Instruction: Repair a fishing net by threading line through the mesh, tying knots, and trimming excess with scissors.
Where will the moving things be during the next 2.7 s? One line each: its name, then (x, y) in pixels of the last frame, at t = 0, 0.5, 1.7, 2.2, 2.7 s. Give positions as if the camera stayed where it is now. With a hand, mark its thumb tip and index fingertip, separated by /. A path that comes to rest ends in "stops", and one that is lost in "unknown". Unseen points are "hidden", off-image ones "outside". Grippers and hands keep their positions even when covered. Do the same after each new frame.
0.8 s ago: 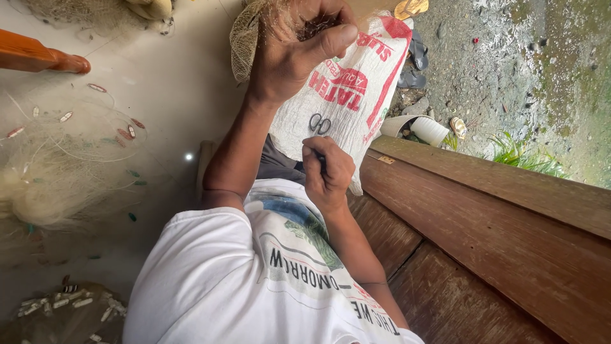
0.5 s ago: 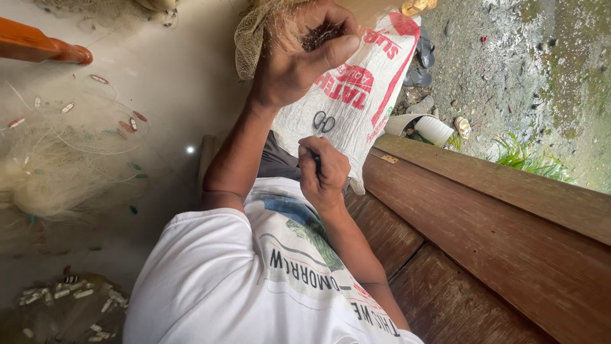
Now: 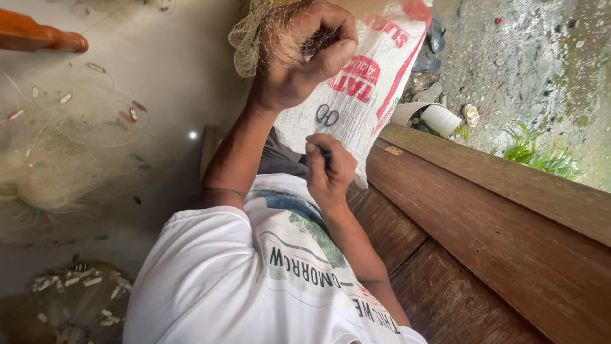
tan mesh fishing net: (256, 31) outside outside outside outside
small dark netting needle: (326, 158) (395, 161) outside outside (453, 158)
left hand: (348, 42)/(350, 42) outside outside outside outside
right hand: (314, 143)/(309, 143) (380, 143)/(379, 141) outside outside (437, 153)/(429, 155)

